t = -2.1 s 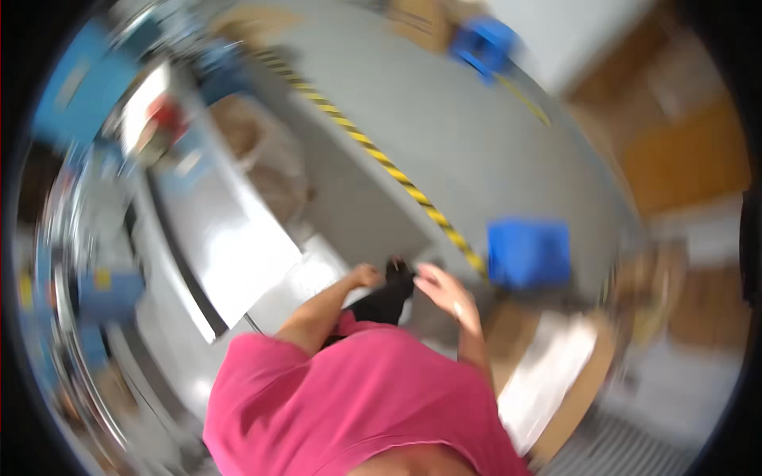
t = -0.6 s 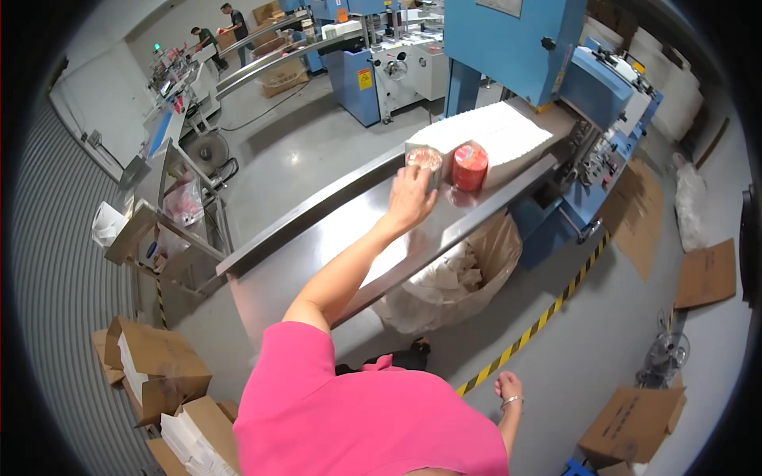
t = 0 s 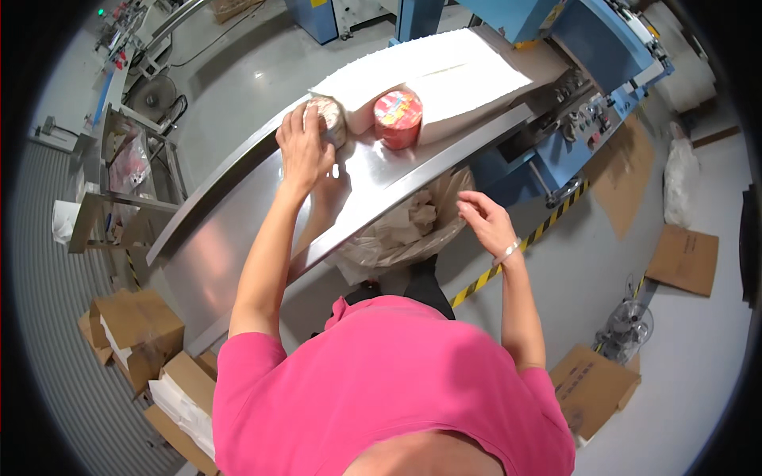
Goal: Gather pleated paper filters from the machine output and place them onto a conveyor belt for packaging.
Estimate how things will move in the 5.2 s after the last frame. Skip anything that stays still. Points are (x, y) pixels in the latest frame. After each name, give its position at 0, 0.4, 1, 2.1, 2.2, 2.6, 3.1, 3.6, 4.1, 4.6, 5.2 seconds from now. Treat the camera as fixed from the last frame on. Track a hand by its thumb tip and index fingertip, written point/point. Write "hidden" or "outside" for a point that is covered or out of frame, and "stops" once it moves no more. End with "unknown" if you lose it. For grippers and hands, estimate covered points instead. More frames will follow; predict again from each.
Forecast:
beige patterned can: (326, 121) (322, 120) (322, 120) (327, 127) (329, 128) (326, 128) (326, 130) (322, 132) (318, 135) stops
red patterned can: (398, 118) (385, 123) (391, 151) (391, 139) stops
left hand: (331, 141)/(323, 109) (404, 145)/(391, 114) (413, 159)/(379, 134) (353, 120)/(353, 84) (350, 119)/(353, 86) (347, 119)/(346, 87) (353, 128)/(350, 87) (351, 129)/(347, 92) stops
right hand: (462, 206)/(460, 197) (407, 131)/(398, 112) (422, 142)/(409, 119) (411, 98)/(408, 88) unknown

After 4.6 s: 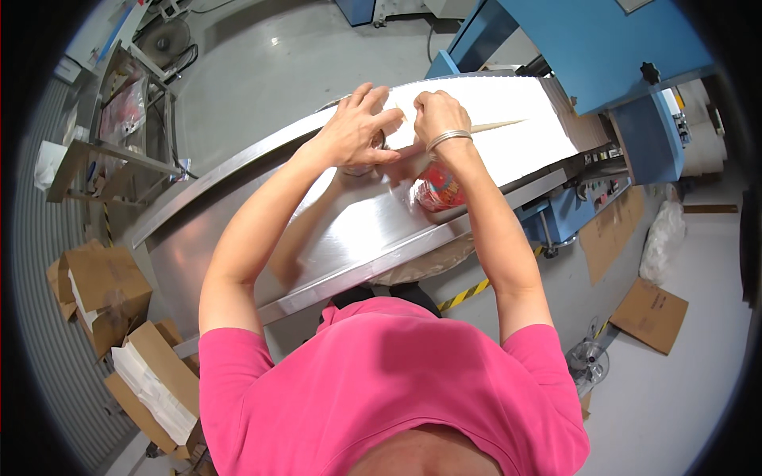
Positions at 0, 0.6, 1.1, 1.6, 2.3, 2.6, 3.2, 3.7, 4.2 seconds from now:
small bunch of white folded paper: hidden hidden (402, 109) (449, 78) (493, 262) (439, 245) hidden hidden hidden
left hand: (394, 154)/(400, 117) (394, 154)/(400, 117) (384, 156)/(392, 118) (385, 152)/(394, 114) (386, 153)/(402, 107) (381, 149)/(401, 101) (392, 162)/(390, 110) (373, 117)/(351, 94) (403, 176)/(381, 158)
right hand: (420, 109)/(420, 105) (413, 114)/(421, 109) (401, 112)/(417, 112) (466, 72)/(474, 81) (503, 271)/(500, 269) (444, 255)/(447, 251) (418, 279)/(416, 277) (473, 277)/(470, 275) (500, 263)/(496, 262)

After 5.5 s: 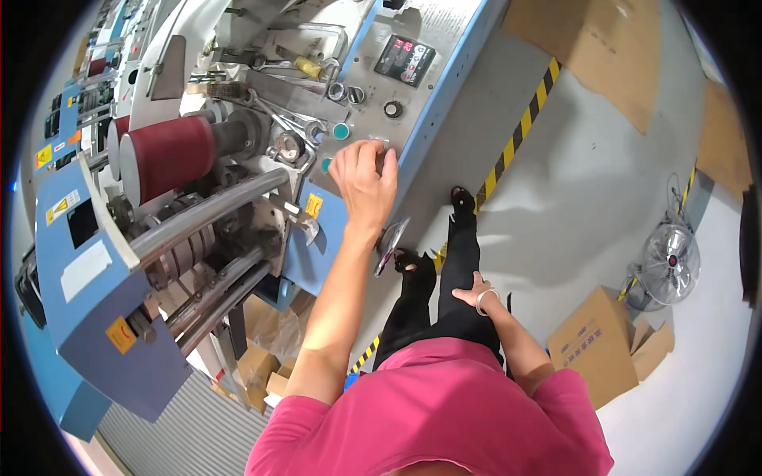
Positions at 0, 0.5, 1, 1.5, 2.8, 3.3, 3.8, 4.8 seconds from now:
left hand: (391, 157)/(380, 145) (401, 123)/(383, 113) (400, 122)/(384, 112) (401, 130)/(379, 112) (325, 383)/(317, 375) (244, 391)/(239, 388) (225, 370)/(206, 365) (205, 358)/(189, 352)

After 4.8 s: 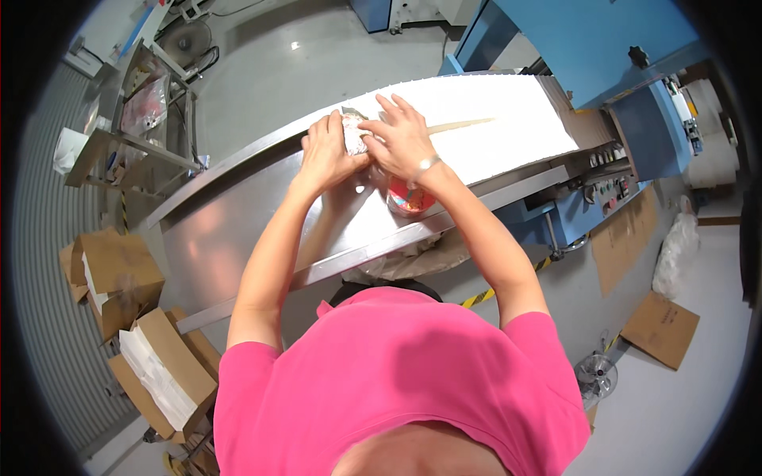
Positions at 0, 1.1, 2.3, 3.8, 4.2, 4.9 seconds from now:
beige patterned can: (354, 138) (341, 218) (341, 218) (341, 218) (334, 215) (464, 109)
long row of white pleated paper: (452, 101) (431, 106) (431, 106) (284, 163) (298, 161) (308, 158)
left hand: (365, 156)/(341, 115) (336, 131)/(340, 131) (375, 117)/(361, 117) (220, 186)/(222, 178) (222, 188)/(226, 183) (217, 191)/(216, 184)
right hand: (377, 138)/(372, 125) (368, 166)/(345, 137) (533, 85)/(531, 85) (363, 125)/(390, 128) (317, 225)/(353, 181) (455, 102)/(479, 83)

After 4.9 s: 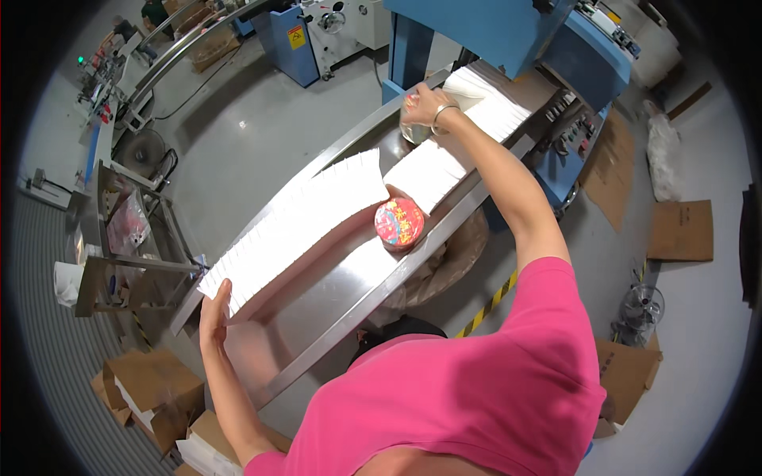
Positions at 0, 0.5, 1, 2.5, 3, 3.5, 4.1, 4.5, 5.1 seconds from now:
beige patterned can: (416, 124) (445, 110) (445, 110) (445, 110) (445, 110) hidden hidden hidden hidden
long row of white pleated paper: (298, 224) (293, 229) (252, 270) (143, 319) (129, 223) (111, 166) (92, 187) (92, 214) (91, 214)
left hand: (226, 283)/(223, 277) (226, 286)/(223, 278) (204, 308)/(207, 300) (129, 340)/(123, 320) (110, 246)/(109, 230) (97, 193)/(97, 186) (88, 213)/(85, 222) (87, 234)/(93, 247) (87, 232)/(93, 246)
right hand: (405, 121)/(419, 94) (379, 150)/(403, 137) (295, 213)/(326, 210) (171, 317)/(176, 291) (157, 221)/(169, 196) (128, 152)/(138, 139) (97, 163)/(100, 159) (92, 194)/(96, 194) (87, 196)/(92, 197)

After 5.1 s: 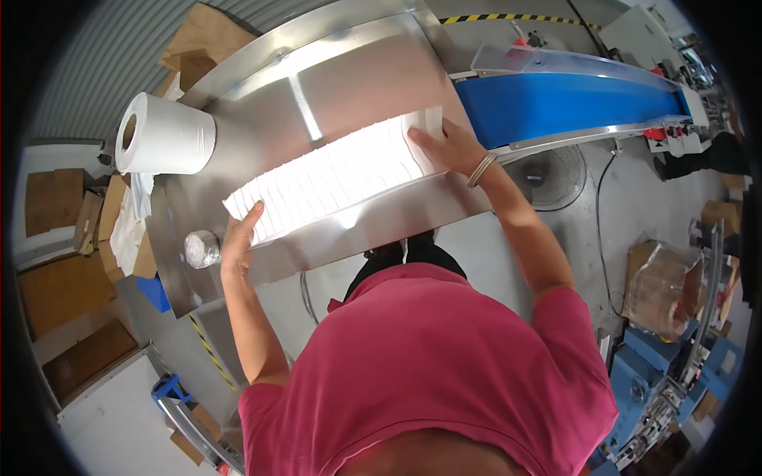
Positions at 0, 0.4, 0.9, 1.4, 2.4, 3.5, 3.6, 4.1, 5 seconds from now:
long row of white pleated paper: (333, 175) (343, 168) (350, 170) (350, 167) (359, 164) (366, 161) (361, 162) (374, 158) (377, 155)
small white folded paper stack: hidden (443, 133) (490, 103) (559, 91) (559, 91) (559, 91) hidden hidden hidden
small white folded paper stack: hidden hidden hidden (462, 122) (670, 94) (670, 94) (670, 94) (670, 94) hidden
small white folded paper stack: hidden hidden hidden hidden (489, 96) (625, 90) stops
small white folded paper stack: hidden hidden hidden hidden hidden (466, 124) (466, 126) (507, 87) (507, 87)
small white folded paper stack: hidden hidden hidden hidden hidden hidden hidden (469, 121) (512, 89)
left hand: (262, 203)/(254, 194) (264, 201)/(254, 190) (259, 205)/(253, 195) (262, 205)/(256, 196) (274, 202)/(266, 192) (287, 193)/(278, 185) unknown
right hand: (413, 137)/(427, 128) (436, 115)/(432, 124) (492, 105)/(481, 110) (450, 119)/(447, 123) (490, 105)/(476, 115) (455, 113)/(444, 125) (451, 129)/(453, 132) (458, 112)/(445, 120) (457, 116)/(450, 124)

